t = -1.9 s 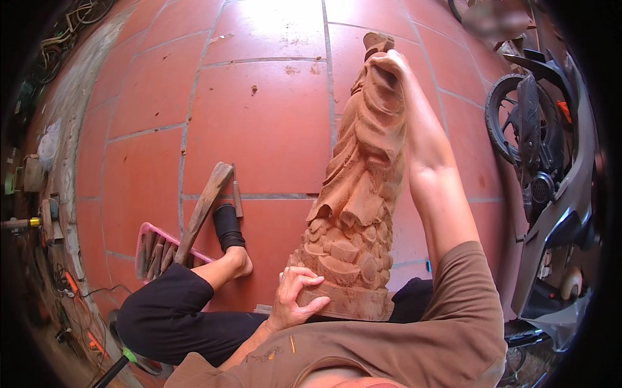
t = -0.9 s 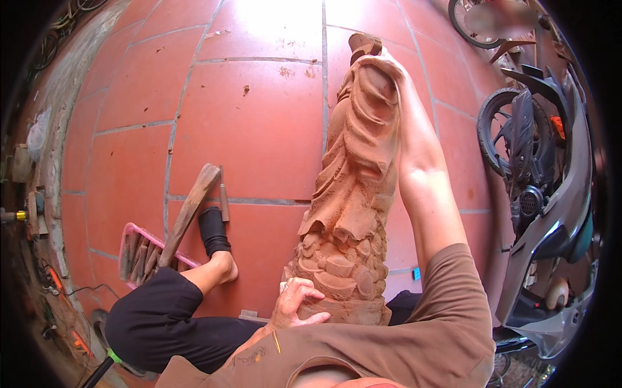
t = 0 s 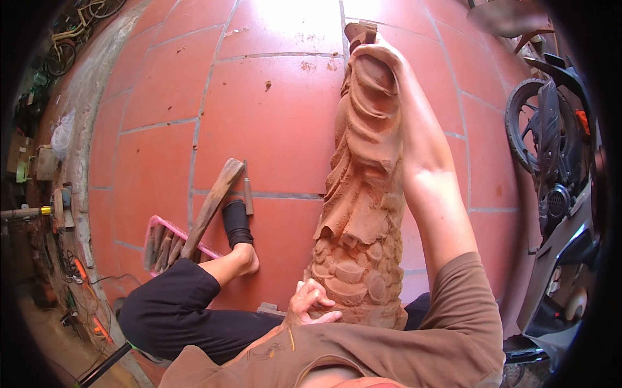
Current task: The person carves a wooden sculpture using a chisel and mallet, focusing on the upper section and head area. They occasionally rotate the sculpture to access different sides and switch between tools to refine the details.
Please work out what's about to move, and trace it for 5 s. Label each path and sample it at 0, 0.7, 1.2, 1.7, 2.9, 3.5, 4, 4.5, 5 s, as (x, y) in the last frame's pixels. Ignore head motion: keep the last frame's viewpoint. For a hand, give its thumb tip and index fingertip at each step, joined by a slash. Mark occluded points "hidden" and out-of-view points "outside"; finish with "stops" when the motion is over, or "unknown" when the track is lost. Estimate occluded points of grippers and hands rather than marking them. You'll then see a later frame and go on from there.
carved wooden statue: (363, 189) (361, 191) (353, 186) (364, 172) (423, 211) (422, 217) (411, 201) stops
left hand: (337, 315)/(327, 304) (349, 298)/(339, 296) (358, 294)/(350, 284) (372, 285)/(360, 268) (406, 300)/(409, 291) (404, 302)/(409, 294) (421, 220)/(409, 193) (410, 164)/(400, 162) (427, 184)/(406, 154)
right hand: (372, 81)/(387, 68) (373, 72)/(380, 51) (368, 70)/(375, 50) (392, 89)/(396, 70) (448, 183)/(437, 175) (449, 187)/(440, 176) (451, 171)/(436, 163) (444, 168)/(432, 161) (445, 168)/(433, 160)

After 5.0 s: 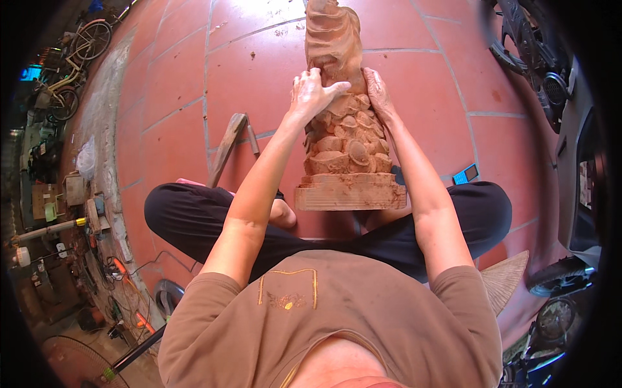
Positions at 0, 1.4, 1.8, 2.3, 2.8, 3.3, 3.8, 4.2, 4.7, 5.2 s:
carved wooden statue: (344, 109) (344, 104) (345, 103) (347, 107) (348, 103) (346, 90) (348, 102) (336, 104) (341, 102) (346, 86)
long wooden mallet: (226, 147) (226, 147) (226, 147) (226, 147) (226, 147) (226, 147) (253, 123) (279, 159) (266, 190) (266, 190)
wooden-handled chisel: (253, 138) (253, 138) (253, 138) (253, 138) (253, 138) (253, 138) (253, 138) (253, 138) (253, 138) (259, 156)
left hand: (343, 85)/(317, 70) (324, 81)/(320, 72) (307, 86)/(308, 79) (285, 109)/(290, 103) (141, 66)/(144, 62) (190, 195)/(187, 192) (236, 157)/(229, 155) (258, 183)/(252, 177) (255, 152)/(250, 147) (260, 157)/(255, 153)
right hand: (367, 70)/(360, 70) (367, 71)/(359, 73) (370, 71)/(361, 72) (372, 68)/(361, 71) (352, 45)/(359, 34) (347, 55)/(350, 37) (344, 62)/(346, 43) (337, 65)/(339, 46) (342, 62)/(344, 43) (341, 60)/(343, 43)

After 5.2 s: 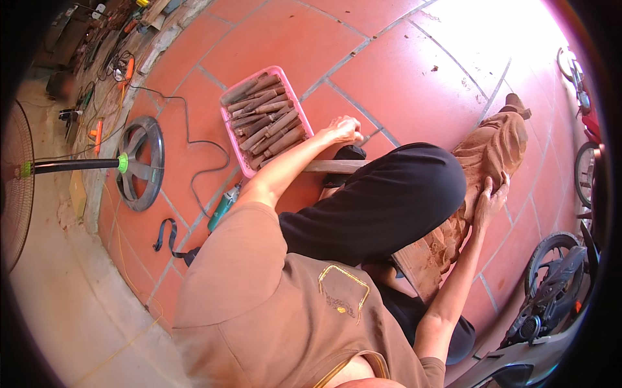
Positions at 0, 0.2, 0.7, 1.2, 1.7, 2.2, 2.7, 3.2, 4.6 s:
pink basket of chisels: (264, 120) (264, 120) (271, 123) (320, 90) (408, 90) (434, 116) stops
long wooden mallet: (338, 167) (338, 167) (338, 167) (338, 167) (338, 167) (338, 167) (338, 167) (398, 168) (408, 130)
left hand: (357, 136)/(356, 128) (298, 106)/(294, 96) (228, 129)/(232, 133) (277, 77)/(275, 79) (377, 64)/(383, 55) (416, 86)/(416, 85) (400, 91)/(400, 84) (334, 173)/(340, 165) (403, 137)/(421, 123)
right hand: (491, 178)/(504, 171) (492, 178)/(505, 171) (489, 178)/(503, 171) (488, 181)/(502, 175) (488, 183)/(502, 176) (488, 186)/(502, 179) (489, 184)/(502, 176) (487, 181)/(503, 175) (483, 156)/(493, 145)

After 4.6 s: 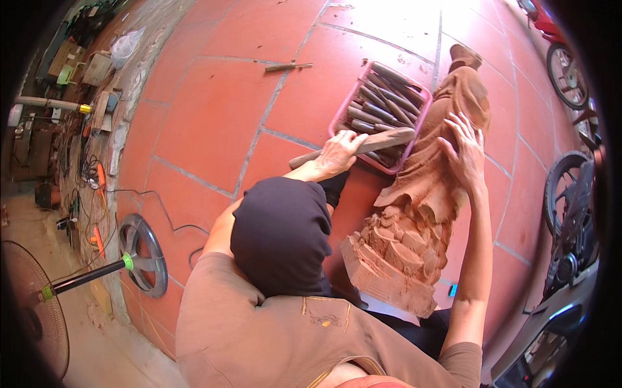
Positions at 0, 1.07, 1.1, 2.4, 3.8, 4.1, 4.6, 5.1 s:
carved wooden statue: (430, 184) (433, 174) stops
wooden-handled chisel: (286, 67) (284, 68) (284, 70) (413, 75) (439, 78) stops
left hand: (354, 155)/(366, 133) (286, 66)/(286, 62) (286, 68)/(286, 64) (403, 94)/(412, 88) (447, 91)/(454, 92) (447, 82)/(455, 82) (449, 85)/(456, 85) (448, 90)/(455, 90)
right hand: (442, 139)/(449, 120) (453, 154)/(463, 136) (456, 155)/(465, 138) (474, 144)/(480, 133) (476, 151)/(479, 139) stops

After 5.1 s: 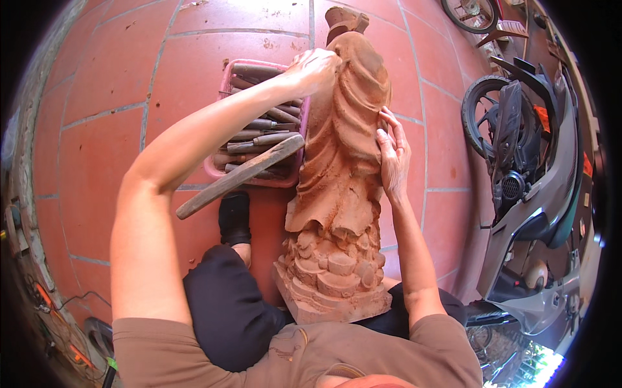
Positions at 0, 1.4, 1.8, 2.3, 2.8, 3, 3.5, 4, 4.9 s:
wooden-handled chisel: (317, 64) (319, 69) (321, 72) (320, 72) (321, 72) (326, 52) (326, 49) (326, 49) (313, 67)
left hand: (332, 69)/(339, 64) (329, 71)/(343, 66) (333, 74)/(345, 70) (332, 72)/(340, 69) (333, 73)/(346, 71) (333, 55)/(340, 50) (332, 52)/(341, 47) (332, 51)/(340, 47) (323, 68)/(334, 67)

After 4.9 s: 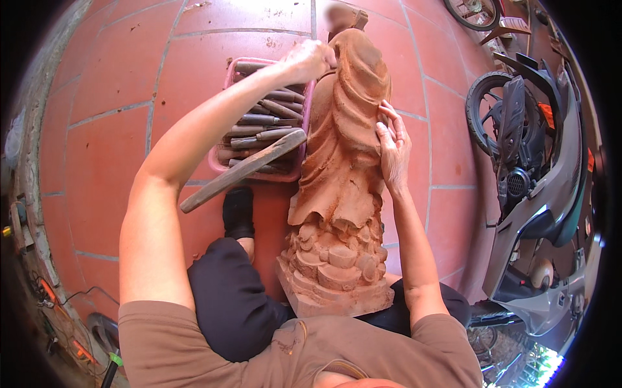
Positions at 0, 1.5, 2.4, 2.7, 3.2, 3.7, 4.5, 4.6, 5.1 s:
carved wooden statue: (342, 168) (342, 168) (353, 180) (344, 171) stops
wooden-handled chisel: (313, 64) (317, 61) (315, 67) (297, 45) (320, 50) (326, 49) (323, 66) (320, 47) (304, 54)
left hand: (323, 64)/(333, 63) (325, 64)/(333, 63) (321, 62)/(323, 60) (315, 39)/(311, 42) (328, 53)/(333, 49) (334, 47)/(337, 44) (332, 67)/(338, 65) (332, 47)/(338, 46) (339, 54)/(347, 54)
right hand: (381, 126)/(380, 110) (379, 126)/(379, 110) (373, 128)/(377, 114) (368, 116)/(371, 102) (379, 125)/(377, 109) unknown

